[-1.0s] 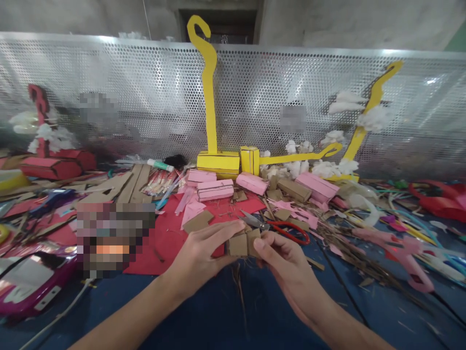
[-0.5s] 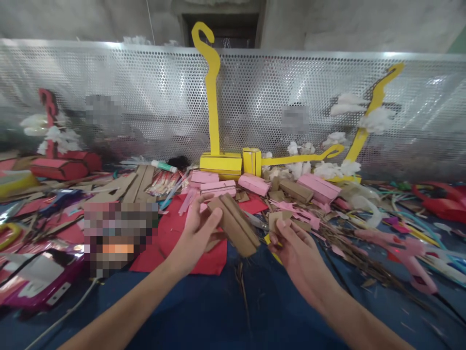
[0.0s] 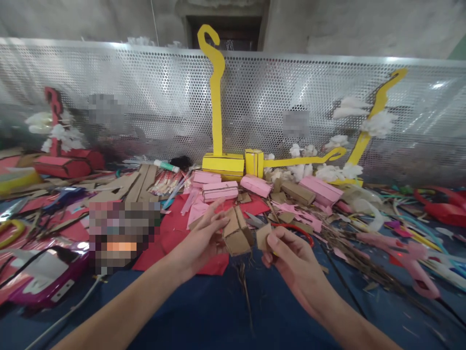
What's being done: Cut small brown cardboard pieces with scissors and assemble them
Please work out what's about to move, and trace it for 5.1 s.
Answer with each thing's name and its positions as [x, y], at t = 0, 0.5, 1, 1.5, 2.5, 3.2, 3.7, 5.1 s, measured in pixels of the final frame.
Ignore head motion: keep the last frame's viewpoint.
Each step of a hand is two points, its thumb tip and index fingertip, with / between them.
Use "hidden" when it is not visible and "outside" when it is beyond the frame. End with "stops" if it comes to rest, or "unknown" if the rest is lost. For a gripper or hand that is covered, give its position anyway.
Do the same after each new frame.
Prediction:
folded brown cardboard box: [237, 231] [240, 239] [239, 244] [241, 246] [243, 245] [240, 239] [243, 234] [230, 258]
small brown cardboard square: [264, 237] [260, 240] [256, 244] [257, 245] [258, 245] [264, 239] [276, 232] [234, 272]
left hand: [232, 218]/[231, 204] [253, 265]/[252, 222] [250, 258]/[248, 230] [247, 258]/[247, 229] [247, 257]/[247, 230] [244, 248]/[244, 225] [232, 215]/[234, 213] [239, 224]/[239, 230]
right hand: [270, 235]/[271, 250] [266, 239]/[270, 257] [261, 243]/[268, 265] [260, 242]/[268, 266] [259, 243]/[267, 267] [270, 236]/[274, 257] [281, 231]/[282, 249] [238, 275]/[244, 291]

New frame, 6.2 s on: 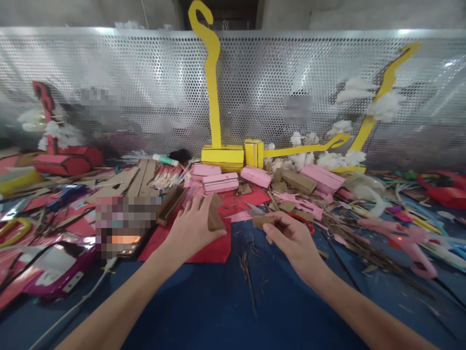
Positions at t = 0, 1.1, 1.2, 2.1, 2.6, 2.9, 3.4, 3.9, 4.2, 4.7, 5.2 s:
small brown cardboard square: [262, 222] [255, 232] [255, 232] [254, 229] [252, 231] [252, 231] [253, 228] [238, 232] [234, 224] [242, 232] [249, 234]
notched brown cardboard sheet: [215, 216] [237, 213] [237, 213] [241, 207] [240, 209] [240, 208] [246, 204] [255, 222] [254, 230] [258, 236] [263, 237]
left hand: [223, 229]/[216, 198] [245, 217]/[241, 208] [245, 217]/[241, 209] [252, 232]/[251, 228] [252, 231]/[250, 228] [253, 231]/[251, 228] [257, 234]/[256, 223] [248, 233]/[244, 237] [245, 222]/[243, 225] [254, 234]/[253, 218] [252, 243]/[257, 218]
right hand: [264, 222]/[263, 224] [257, 232]/[259, 237] [257, 232]/[260, 239] [256, 232]/[258, 238] [257, 232]/[261, 242] [254, 233]/[254, 239] [258, 230]/[257, 233] [269, 219]/[269, 208] [261, 227]/[258, 219] [257, 241]/[244, 227] [254, 241]/[252, 226]

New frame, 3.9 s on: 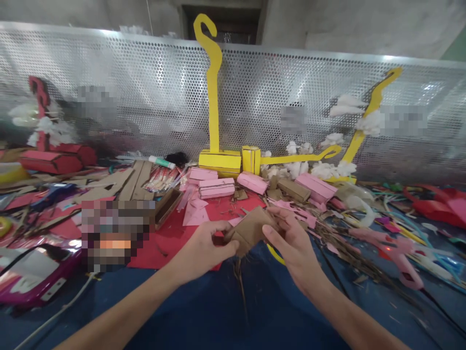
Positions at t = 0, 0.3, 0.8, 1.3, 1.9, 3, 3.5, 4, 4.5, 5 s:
small brown cardboard square: [233, 239] [230, 231] [238, 239] [244, 241] [244, 241] [229, 223] [213, 209] [202, 199] [213, 206] [213, 206]
notched brown cardboard sheet: [251, 229] [252, 237] [255, 243] [260, 246] [260, 246] [250, 222] [234, 200] [220, 182] [235, 191] [239, 195]
scissors with yellow and red handles: [271, 233] [271, 233] [271, 233] [271, 233] [271, 233] [271, 233] [265, 229] [260, 228] [234, 233] [210, 239]
left hand: [244, 240]/[239, 244] [241, 229]/[239, 232] [249, 242]/[249, 225] [247, 251]/[252, 225] [250, 246]/[253, 225] [235, 223]/[235, 223] [217, 207]/[217, 205] [205, 199]/[200, 201] [216, 205]/[214, 206] [218, 204]/[220, 201]
right hand: [264, 227]/[265, 216] [257, 235]/[253, 226] [252, 249]/[239, 234] [249, 249]/[247, 234] [250, 249]/[247, 234] [276, 227]/[275, 219] [284, 241]/[274, 231] [275, 252]/[271, 240] [255, 261]/[258, 254] [243, 259]/[242, 260]

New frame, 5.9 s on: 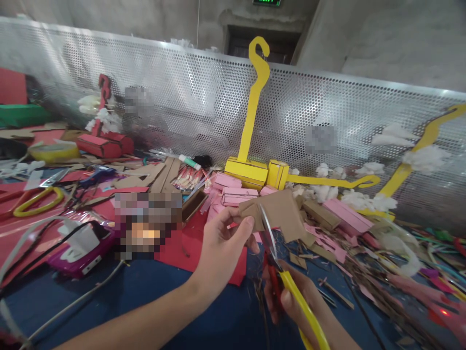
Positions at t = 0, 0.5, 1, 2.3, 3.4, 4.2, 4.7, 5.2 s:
small brown cardboard square: [251, 216] [251, 216] [254, 218] [254, 219] [264, 227] [261, 225] [269, 232] [265, 232]
notched brown cardboard sheet: [282, 215] [281, 213] [285, 216] [286, 217] [299, 225] [294, 223] [302, 234] [294, 230]
scissors with yellow and red handles: [277, 264] [277, 263] [280, 267] [280, 267] [285, 273] [284, 268] [288, 269] [285, 264]
left hand: [255, 216]/[250, 220] [256, 217]/[247, 225] [259, 221]/[252, 230] [261, 221]/[253, 232] [271, 230]/[260, 241] [271, 230]/[255, 241] [280, 237]/[260, 244] [275, 232]/[256, 240]
right hand: [281, 291]/[266, 283] [279, 285]/[266, 278] [285, 290]/[268, 271] [282, 300]/[271, 269] [284, 291]/[271, 260] [273, 281]/[276, 288] [277, 278]/[270, 282] [274, 275]/[273, 285]

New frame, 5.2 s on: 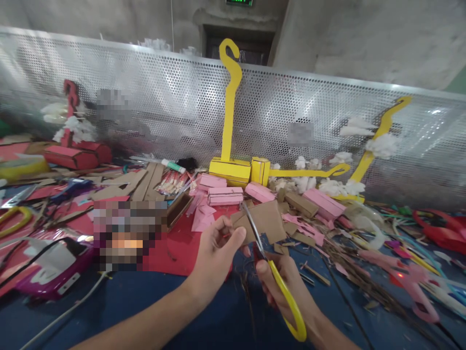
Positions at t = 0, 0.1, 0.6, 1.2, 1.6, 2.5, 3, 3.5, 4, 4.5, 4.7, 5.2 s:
small brown cardboard square: [242, 227] [243, 227] [241, 230] [245, 245] [246, 247] [243, 251] [237, 251] [235, 243] [256, 252] [260, 252] stops
notched brown cardboard sheet: [267, 222] [267, 222] [257, 234] stops
scissors with yellow and red handles: [264, 255] [265, 255] [289, 241] [283, 255] [283, 256] [281, 261] [275, 266] [279, 250] [281, 231] stops
left hand: [250, 226]/[235, 235] [249, 226]/[234, 234] [246, 233]/[233, 238] [250, 250]/[240, 254] [249, 252]/[246, 256] [244, 256]/[233, 256] [236, 260]/[225, 255] [237, 247]/[221, 245] [263, 249]/[254, 255] [267, 254]/[260, 261] stops
right hand: [253, 266]/[256, 276] [252, 265]/[260, 281] [276, 256]/[282, 249] [277, 284]/[280, 248] [276, 283]/[280, 254] [272, 286]/[300, 272] [265, 290]/[288, 283] [265, 264]/[293, 268] [261, 249]/[263, 255] [263, 256]/[269, 270] stops

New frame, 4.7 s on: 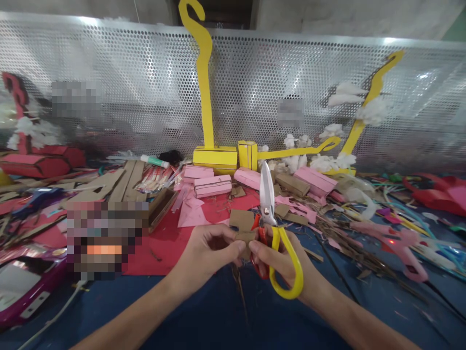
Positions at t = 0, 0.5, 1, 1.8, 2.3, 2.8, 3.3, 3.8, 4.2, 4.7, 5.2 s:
small brown cardboard square: [245, 242] [245, 242] [245, 239] [245, 235] [239, 246] [221, 214] [220, 216] [224, 220] [224, 220] [218, 215] [222, 221]
scissors with yellow and red handles: [269, 218] [269, 218] [267, 221] [276, 217] [264, 225] [264, 224] [254, 236] [255, 239] [258, 239] [264, 230] [259, 241]
left hand: [252, 244]/[245, 251] [250, 244]/[244, 250] [248, 244]/[243, 243] [244, 237]/[239, 234] [246, 252]/[243, 260] [224, 212]/[224, 224] [225, 217]/[226, 219] [229, 220]/[230, 223] [228, 220]/[230, 225] [223, 215]/[223, 220] [226, 224]/[228, 226]
right hand: [248, 244]/[258, 258] [249, 242]/[257, 259] [241, 252]/[256, 266] [248, 241]/[255, 243] [242, 251]/[250, 250] [250, 253]/[262, 234] [243, 263]/[257, 238] [246, 261]/[267, 253] [247, 259]/[273, 257] [254, 245]/[275, 244] [252, 258]/[259, 239]

